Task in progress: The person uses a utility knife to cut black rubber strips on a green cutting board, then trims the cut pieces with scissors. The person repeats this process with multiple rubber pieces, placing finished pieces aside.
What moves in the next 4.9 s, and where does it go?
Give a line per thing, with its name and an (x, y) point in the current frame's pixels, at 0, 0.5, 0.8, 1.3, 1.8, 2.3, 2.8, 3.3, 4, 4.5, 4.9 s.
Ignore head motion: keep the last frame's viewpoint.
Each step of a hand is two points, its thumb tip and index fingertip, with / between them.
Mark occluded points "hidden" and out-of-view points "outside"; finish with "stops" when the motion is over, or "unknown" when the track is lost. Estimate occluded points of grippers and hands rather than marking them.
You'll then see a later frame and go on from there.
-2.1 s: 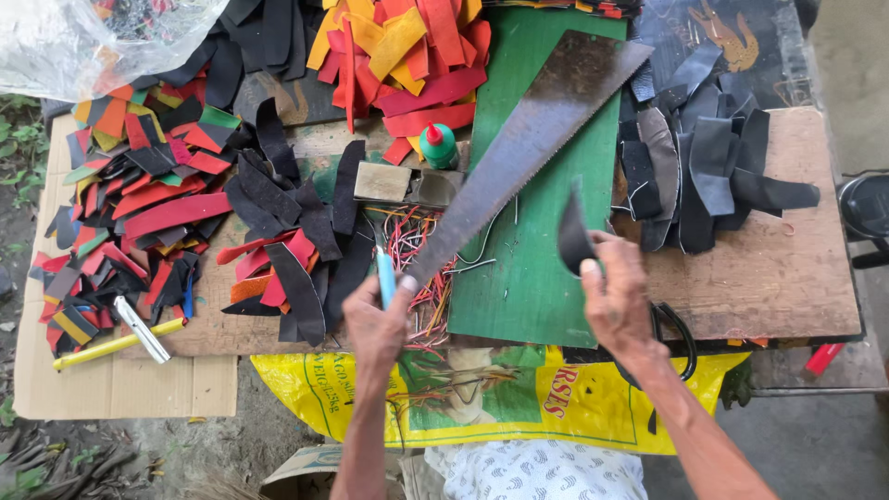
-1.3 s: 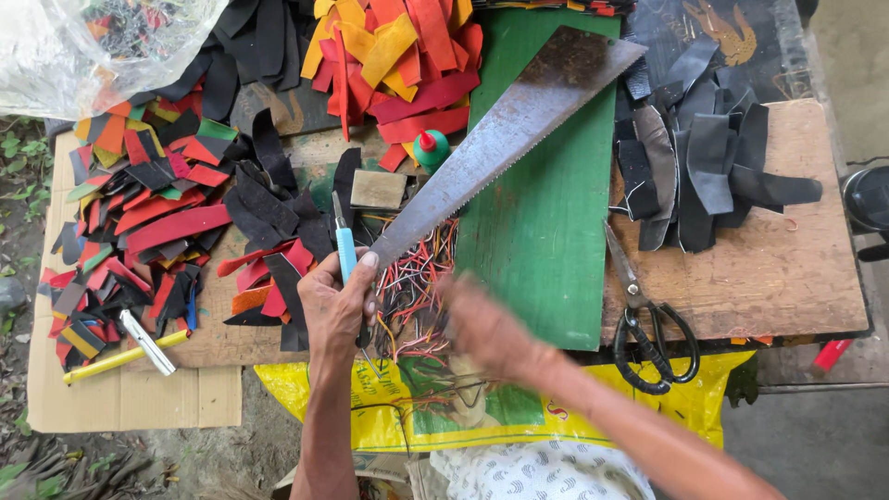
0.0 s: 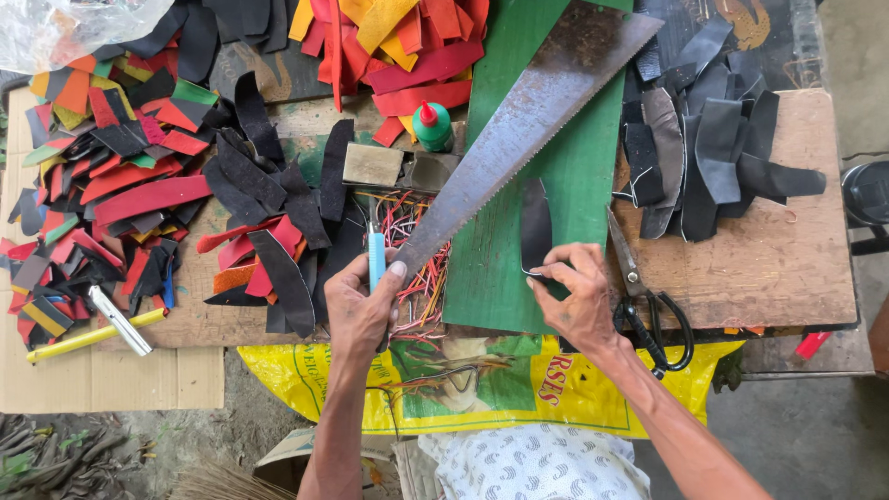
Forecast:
rusty saw blade: (525, 114) (545, 112) (557, 110) (573, 139) (565, 162) (561, 165) (560, 145) stops
light blue utility knife: (376, 256) (401, 255) (429, 262) (470, 333) (471, 358) (482, 365) (484, 357) (483, 359) (485, 358) (455, 361) (434, 263)
black rubber strip with white edge: (536, 229) (535, 223) (527, 226) (516, 220) (515, 224) (515, 224) hidden hidden hidden hidden hidden
left hand: (400, 266)/(398, 256) (425, 267)/(425, 267) (451, 273)/(453, 274) (491, 340)/(497, 342) (493, 360)/(497, 362) (502, 362)/(501, 358) (504, 357)/(507, 362) (502, 358)/(507, 370) (502, 359)/(507, 371) (476, 356)/(475, 363) (436, 261)/(445, 253)
right hand: (537, 284)/(540, 274) (522, 285)/(518, 260) (512, 289)/(507, 255) (532, 294)/(520, 274) (571, 294)/(564, 286) (530, 251)/(532, 205) (529, 243)/(531, 198) (528, 242)/(530, 197) (523, 274)/(531, 198) (523, 274)/(534, 194) (519, 283)/(526, 191)

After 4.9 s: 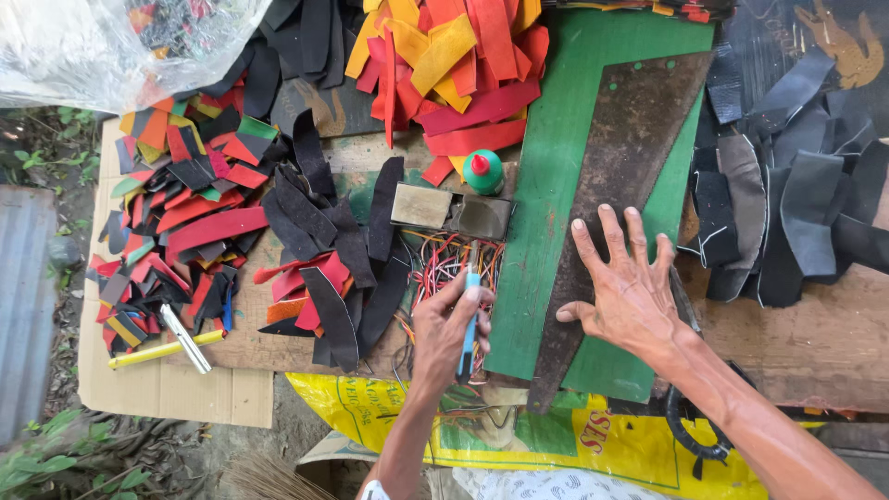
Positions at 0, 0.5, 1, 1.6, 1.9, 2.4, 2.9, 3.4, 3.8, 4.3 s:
light blue utility knife: (471, 294) (459, 262) (478, 274) (465, 279) (485, 284) (467, 274) (460, 267) (478, 255) (481, 258) (474, 250)
left hand: (472, 294)/(483, 283) (464, 247)/(474, 272) (471, 258)/(482, 273) (467, 259)/(475, 285) (478, 265)/(487, 279) (472, 254)/(480, 281) (461, 253)/(473, 270) (472, 263)/(469, 244) stops

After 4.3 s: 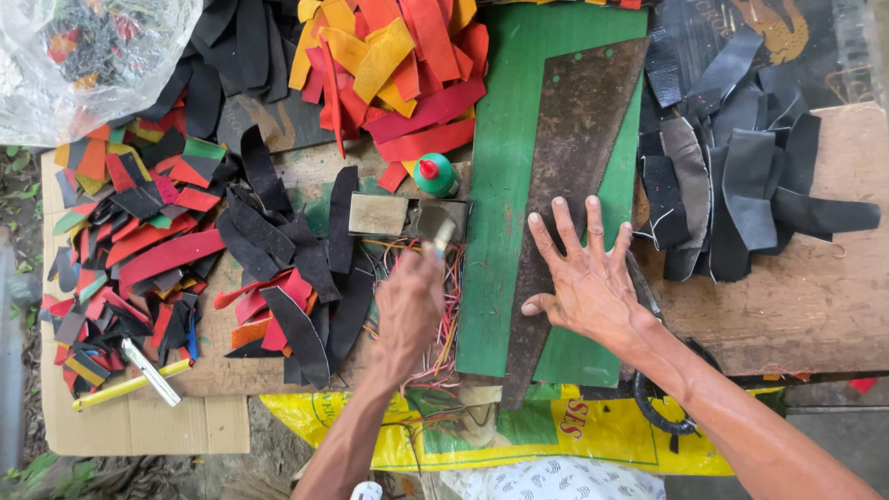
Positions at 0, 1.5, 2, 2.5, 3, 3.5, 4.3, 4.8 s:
light blue utility knife: (438, 253) (418, 274) (421, 241) (456, 370) (432, 332) (521, 233) (518, 239) (515, 243)
left hand: (438, 269)/(434, 252) (416, 252)/(429, 266) (426, 252)/(416, 244) (457, 351)/(465, 375) (438, 350)/(441, 333) (519, 242)/(523, 230) (519, 254)/(519, 253) (514, 255)/(515, 243)
right hand: (523, 313)/(532, 215) (519, 310)/(530, 213) (521, 310)/(533, 216) (521, 310)/(533, 216) (525, 295)/(530, 218) (538, 293)/(534, 218) stops

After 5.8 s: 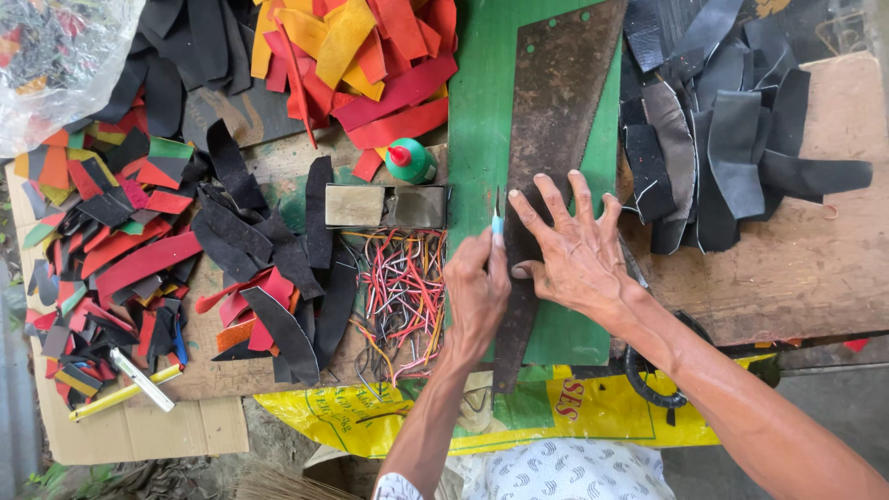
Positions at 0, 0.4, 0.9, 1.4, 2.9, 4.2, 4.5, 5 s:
light blue utility knife: (497, 228) (500, 215) (487, 276) (497, 258) (492, 354) (499, 259) (498, 266) (497, 329)
left hand: (498, 242)/(497, 231) (503, 222)/(502, 228) (486, 289)/(485, 275) (496, 269)/(498, 261) (493, 376)/(493, 359) (500, 271)/(502, 266) (500, 281)/(502, 283) (498, 347)/(498, 338)
right hand: (525, 273)/(516, 197) (527, 273)/(514, 196) (516, 274)/(513, 205) (518, 298)/(512, 223) (513, 302)/(513, 227) (522, 301)/(512, 224) (523, 299)/(511, 226) (515, 301)/(515, 224)

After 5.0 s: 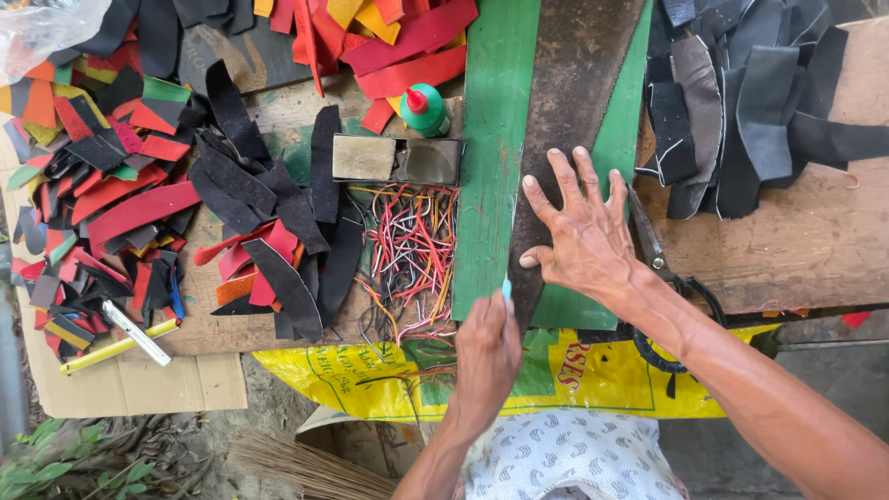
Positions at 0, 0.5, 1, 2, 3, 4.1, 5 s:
rusty saw blade: (567, 111) (567, 111) (567, 111) (567, 111) (567, 111) (567, 111) (544, 85)
light blue utility knife: (507, 292) (491, 304) (508, 246) (503, 317) (508, 252) (477, 348) (422, 303)
left hand: (508, 311)/(508, 301) (494, 317)/(495, 305) (509, 257)/(511, 249) (504, 329)/(504, 315) (509, 263)/(510, 256) (495, 346)/(486, 336) (438, 305)/(436, 296)
right hand: (525, 265)/(529, 184) (525, 263)/(526, 188) (530, 260)/(525, 194) (525, 262)/(525, 194) (529, 256)/(526, 188) (526, 251)/(528, 180) (575, 233)/(588, 193)

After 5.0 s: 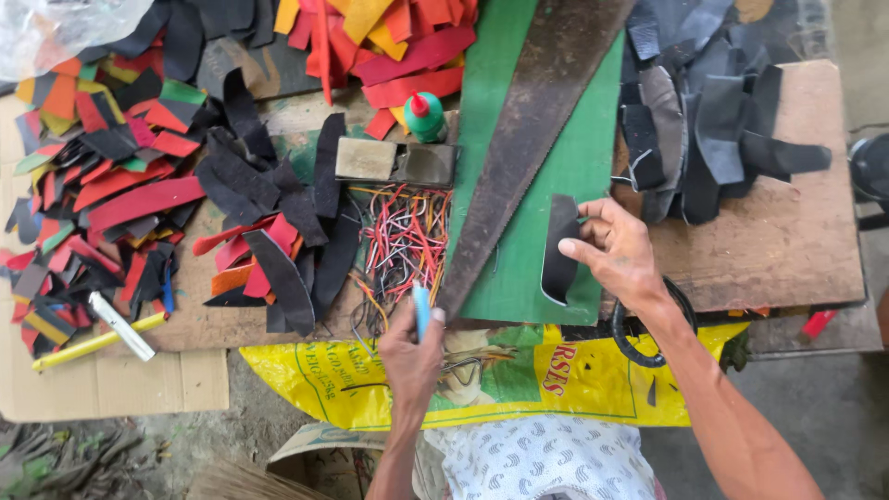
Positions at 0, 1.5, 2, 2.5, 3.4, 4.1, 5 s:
rusty saw blade: (533, 118) (552, 122) (546, 112) (544, 112) (508, 93) (541, 107) (541, 107)
light blue utility knife: (421, 308) (436, 307) (443, 323) (458, 307) (338, 271) (434, 288) (434, 288)
black rubber strip with white edge: (560, 250) (738, 155) (710, 153) stops
black rubber strip: (300, 215) (300, 215) (300, 215) (300, 215) (300, 215) (300, 215) (520, 269)
left hand: (436, 309)/(434, 302) (460, 308)/(449, 298) (472, 320)/(442, 304) (485, 312)/(461, 302) (374, 273)/(364, 261) (406, 261)/(370, 237) (493, 316)/(487, 299)
right hand: (562, 246)/(572, 213) (755, 121)/(771, 91) (583, 243)/(584, 219) (530, 259)/(525, 234) (418, 400)/(394, 368) (550, 263)/(546, 239) (535, 253)/(535, 245)

